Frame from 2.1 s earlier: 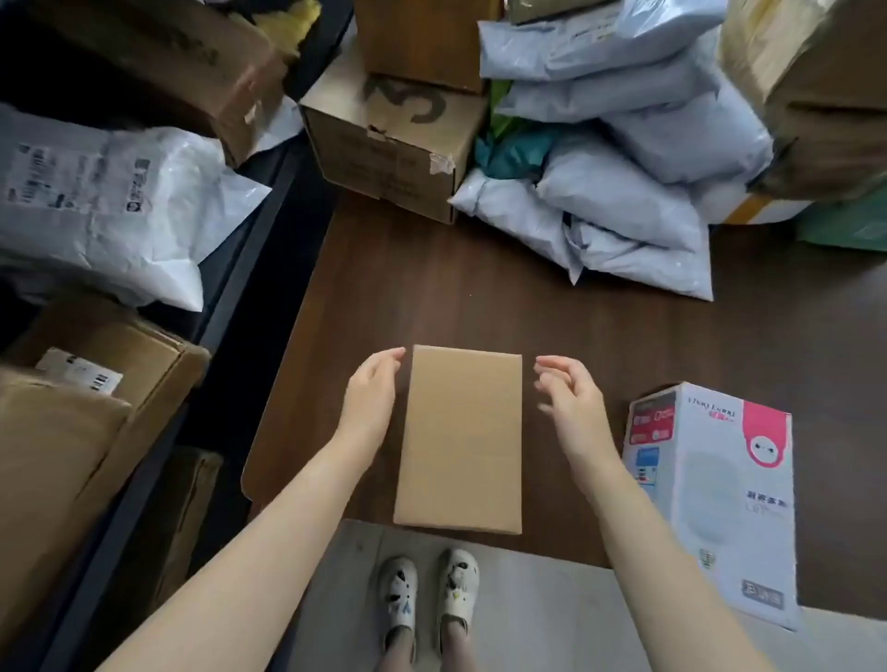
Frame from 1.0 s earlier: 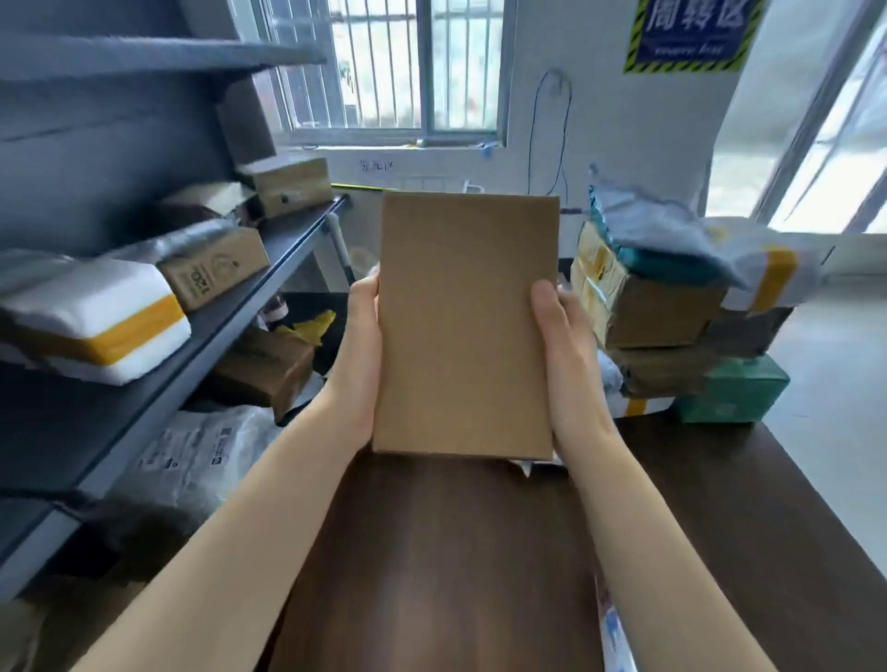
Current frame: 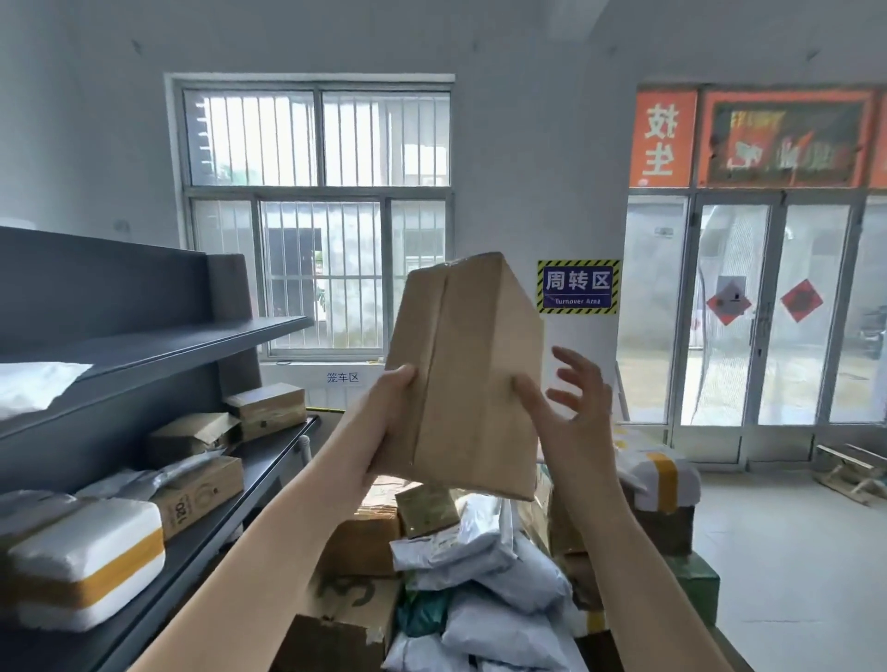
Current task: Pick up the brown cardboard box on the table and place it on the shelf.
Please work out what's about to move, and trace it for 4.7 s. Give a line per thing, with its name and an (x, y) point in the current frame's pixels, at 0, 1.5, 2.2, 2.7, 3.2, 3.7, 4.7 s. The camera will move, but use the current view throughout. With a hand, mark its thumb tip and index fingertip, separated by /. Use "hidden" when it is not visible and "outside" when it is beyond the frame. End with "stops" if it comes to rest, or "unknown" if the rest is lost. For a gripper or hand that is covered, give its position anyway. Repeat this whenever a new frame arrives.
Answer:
brown cardboard box with blue-bordered sticker: (462, 377) (405, 357) (333, 399) hidden hidden hidden hidden
left hand: (416, 366)/(435, 384) (335, 339)/(344, 300) (188, 369)/(221, 323) unknown
right hand: (514, 363)/(544, 343) (485, 348)/(480, 317) (432, 366)/(393, 328) unknown

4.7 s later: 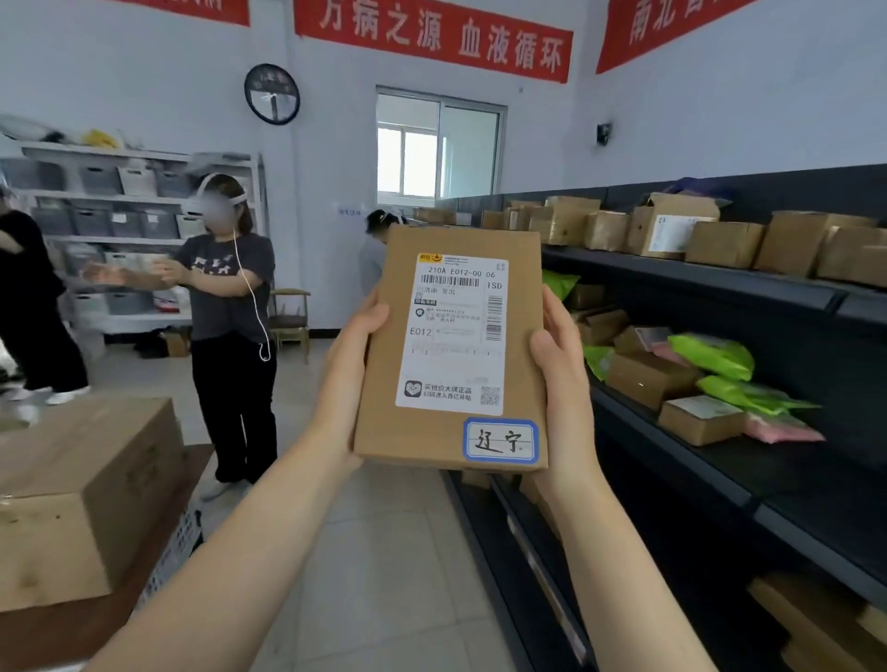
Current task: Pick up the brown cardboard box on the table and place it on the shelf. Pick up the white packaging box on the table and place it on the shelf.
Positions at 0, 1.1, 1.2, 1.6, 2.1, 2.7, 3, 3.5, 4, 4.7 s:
brown cardboard box with blue-bordered sticker: (455, 348) (461, 261) (466, 264) (480, 283) (494, 327) (531, 408) (544, 419) stops
left hand: (385, 307)/(407, 299) (444, 249)/(450, 245) (452, 252)/(460, 248) (482, 277)/(497, 276) (501, 323)/(517, 324) (534, 395)/(544, 404) (547, 409)/(555, 417) (548, 392)/(554, 400) (534, 368)/(531, 376) (533, 363)/(515, 382)
right hand: (526, 330)/(536, 283) (483, 257)/(489, 246) (487, 262)/(494, 251) (497, 282)/(508, 275) (507, 331)/(518, 326) (549, 416)/(557, 413) (563, 427)/(568, 421) (566, 420)/(578, 425) (549, 388)/(544, 388) (498, 417)/(513, 417)

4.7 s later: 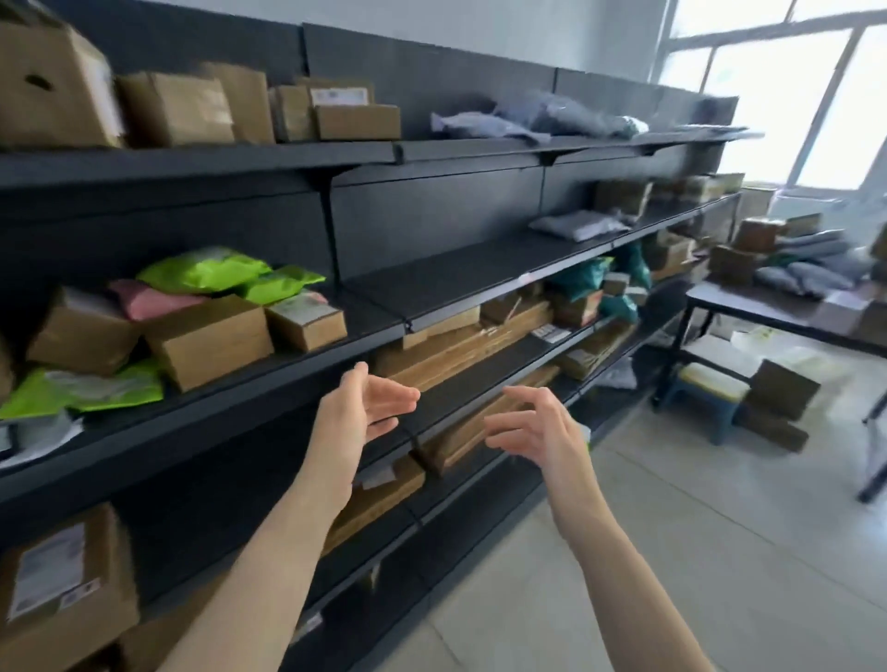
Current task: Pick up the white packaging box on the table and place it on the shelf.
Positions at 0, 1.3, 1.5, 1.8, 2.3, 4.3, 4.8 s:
left hand: (361, 368)/(412, 397) (858, 158)/outside (855, 174)/(885, 182) (842, 175)/(866, 182) (855, 183)/(871, 190) unknown
right hand: (537, 394)/(500, 395) outside outside outside outside unknown

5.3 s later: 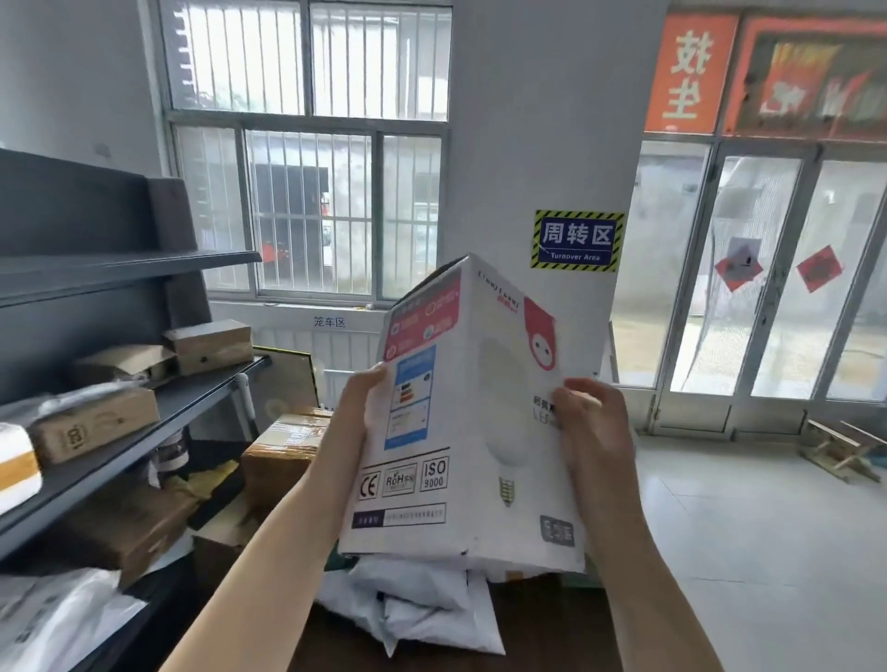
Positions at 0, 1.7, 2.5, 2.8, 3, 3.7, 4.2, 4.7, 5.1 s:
white and pink LED bulb box: (464, 423) (469, 352) hidden hidden hidden hidden hidden hidden hidden
left hand: (431, 363)/(447, 388) (400, 300)/(407, 216) unknown
right hand: (543, 390)/(549, 383) (556, 330)/(565, 249) unknown

